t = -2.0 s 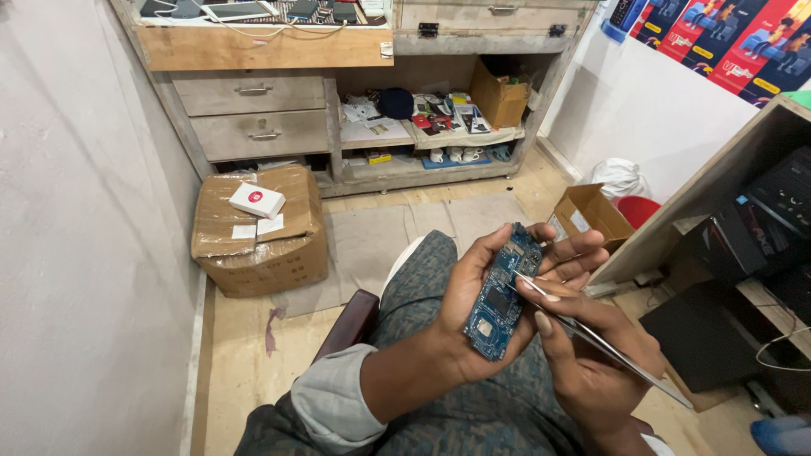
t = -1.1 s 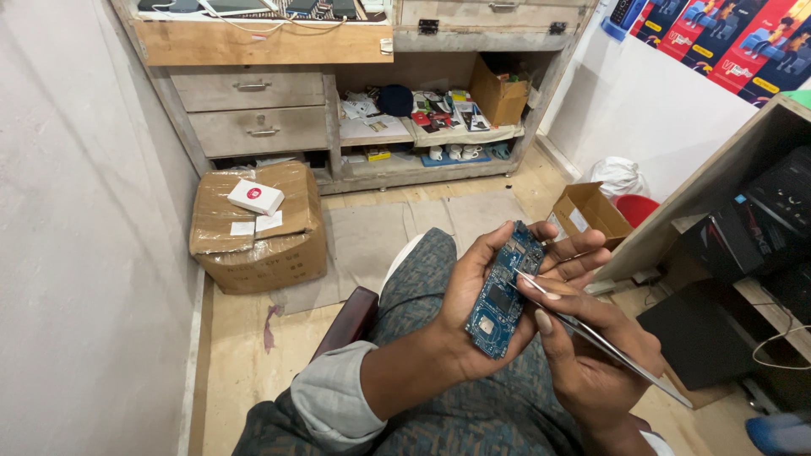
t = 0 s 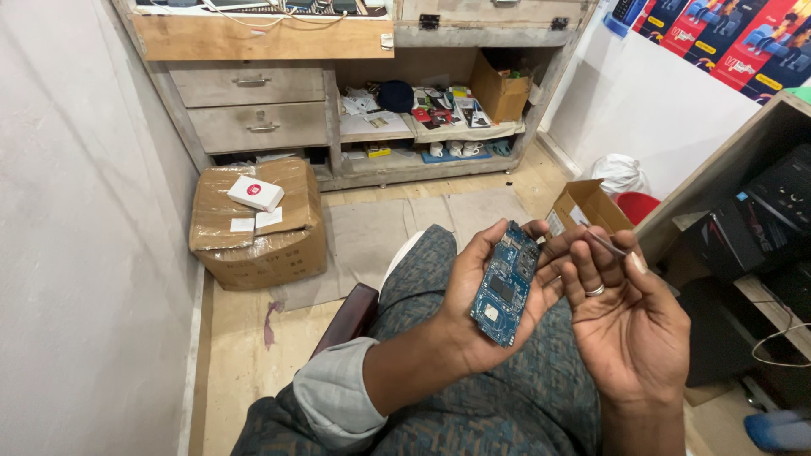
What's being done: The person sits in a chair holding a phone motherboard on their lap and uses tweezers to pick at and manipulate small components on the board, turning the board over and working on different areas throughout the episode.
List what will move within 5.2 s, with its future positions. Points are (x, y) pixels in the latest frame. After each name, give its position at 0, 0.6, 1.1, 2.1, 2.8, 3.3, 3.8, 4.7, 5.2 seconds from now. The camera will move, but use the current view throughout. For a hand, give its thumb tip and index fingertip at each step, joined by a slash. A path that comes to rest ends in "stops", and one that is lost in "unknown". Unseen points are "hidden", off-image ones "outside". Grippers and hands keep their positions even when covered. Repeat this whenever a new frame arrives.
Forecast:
blue phone motherboard: (506, 282) (509, 285) (523, 293) (532, 298) stops
metal tweezers: (610, 246) (616, 330) (615, 362) (607, 375) (606, 370) (601, 375) (602, 374) (599, 379) (597, 381)
left hand: (503, 223)/(542, 231) (510, 221)/(552, 232) (528, 220)/(578, 242) (537, 219)/(624, 222) (537, 221)/(618, 227) (538, 225)/(614, 231) stops
right hand: (638, 262)/(620, 237) (559, 310)/(569, 297) (554, 319)/(571, 313) (552, 318)/(575, 318) (541, 318)/(563, 320) (538, 319)/(561, 321) (540, 321)/(563, 318) (528, 329)/(557, 328) (532, 320)/(559, 324)

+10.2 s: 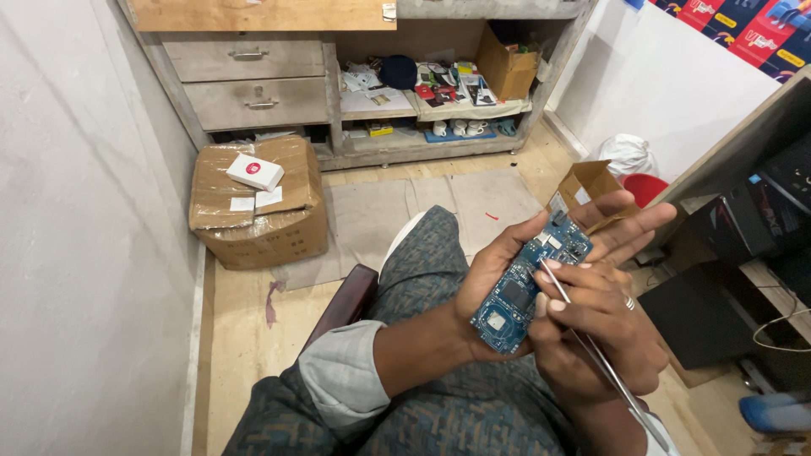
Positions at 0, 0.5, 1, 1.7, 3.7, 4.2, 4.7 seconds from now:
blue phone motherboard: (531, 281) (530, 282) (531, 283) (531, 279) (521, 292) (521, 294) (510, 282)
left hand: (542, 203)/(615, 213) (546, 208)/(619, 217) (547, 206)/(623, 216) (545, 210)/(624, 211) (539, 220)/(610, 218) (536, 220)/(606, 223) (516, 223)/(584, 213)

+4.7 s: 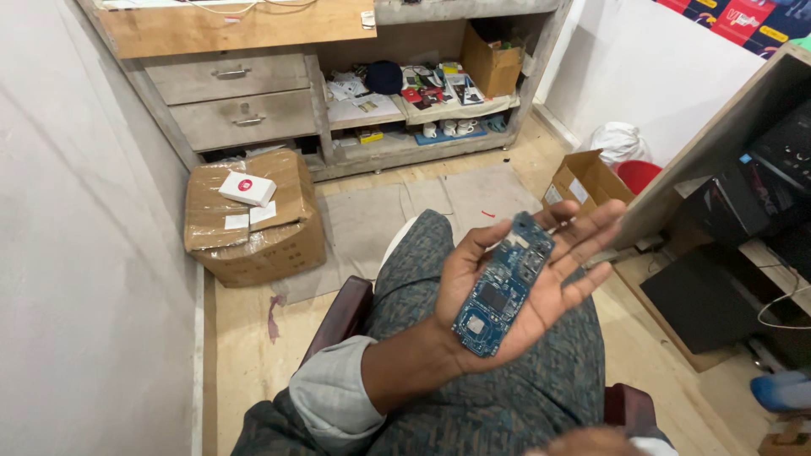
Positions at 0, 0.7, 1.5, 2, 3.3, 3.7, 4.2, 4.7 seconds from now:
blue phone motherboard: (504, 284) (511, 285) (499, 269) (504, 275) (540, 290) (539, 287) (531, 288) (522, 291)
metal tweezers: hidden (656, 375) (615, 361) (570, 356) (598, 368) (597, 362) (610, 372) (630, 366)
left hand: (505, 224)/(572, 208) (499, 221)/(560, 193) (462, 207)/(518, 169) (469, 225)/(544, 206) (502, 243)/(596, 271) (504, 244)/(594, 274) (487, 235)/(577, 261) (465, 237)/(572, 240)
right hand: outside (610, 342)/(624, 328) (561, 324)/(568, 312) (525, 315)/(537, 306) (563, 339)/(576, 322) (563, 336)/(581, 321) (565, 329)/(588, 313) (583, 327)/(602, 314)

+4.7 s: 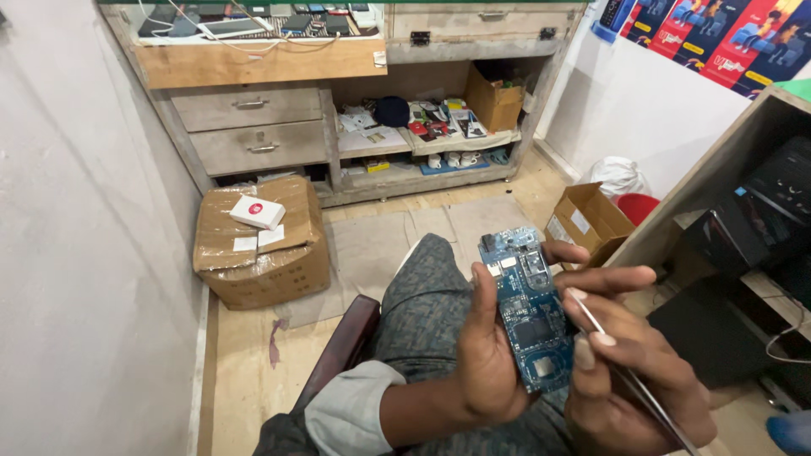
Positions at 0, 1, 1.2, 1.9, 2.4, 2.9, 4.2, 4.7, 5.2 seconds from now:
blue phone motherboard: (527, 308) (534, 305) (529, 304) (533, 302) (526, 298) (525, 296) (512, 283) (505, 284) (504, 285)
metal tweezers: (636, 383) (607, 382) (597, 381) (594, 384) (593, 380) (592, 377) (571, 354) (565, 357) (564, 359)
left hand: (472, 255)/(575, 259) (495, 249)/(596, 249) (493, 246)/(592, 247) (493, 240)/(591, 259) (487, 239)/(575, 262) (488, 238)/(577, 260) (477, 236)/(564, 234) (469, 238)/(561, 235) (470, 239)/(559, 236)
right hand: (588, 343)/(607, 330) (557, 342)/(582, 342) (548, 341)/(569, 341) (536, 337)/(562, 333) (532, 326)/(556, 324) (533, 329)/(556, 330) (527, 311)/(541, 307) (517, 316)/(534, 309) (517, 319)/(534, 310)

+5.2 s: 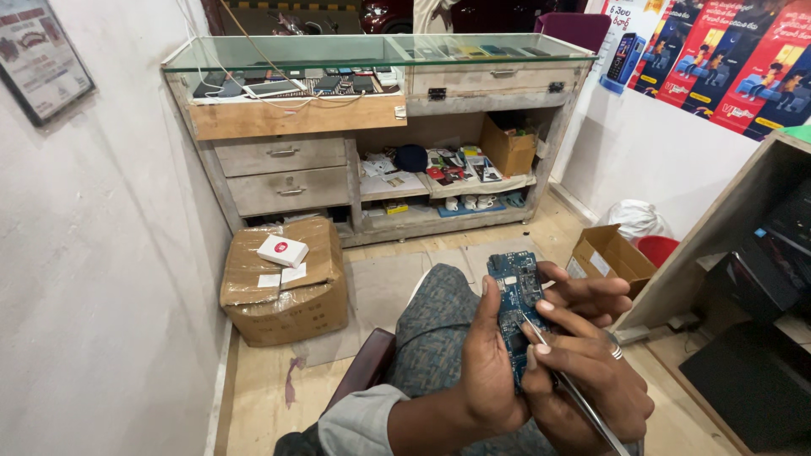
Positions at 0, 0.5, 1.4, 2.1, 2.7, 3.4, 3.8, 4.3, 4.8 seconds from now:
blue phone motherboard: (514, 317) (517, 317) (520, 322) (519, 321) (518, 321) (523, 313) (525, 315) (526, 316) (538, 322)
metal tweezers: (575, 391) (577, 390) (589, 406) (584, 399) (585, 402) (593, 392) (592, 395) (595, 400) (609, 417)
left hand: (481, 272)/(566, 270) (485, 274)/(566, 274) (483, 275)/(568, 278) (482, 274)/(564, 276) (480, 275)/(564, 273) (488, 265)/(569, 268) (488, 268)/(570, 272) (487, 266)/(575, 275) (491, 269)/(589, 283)
right hand: (528, 350)/(544, 342) (527, 350)/(546, 343) (536, 355)/(556, 351) (535, 349)/(550, 346) (535, 350)/(551, 346) (538, 340)/(555, 336) (540, 342)/(558, 339) (544, 344)/(561, 342) (552, 353)/(576, 354)

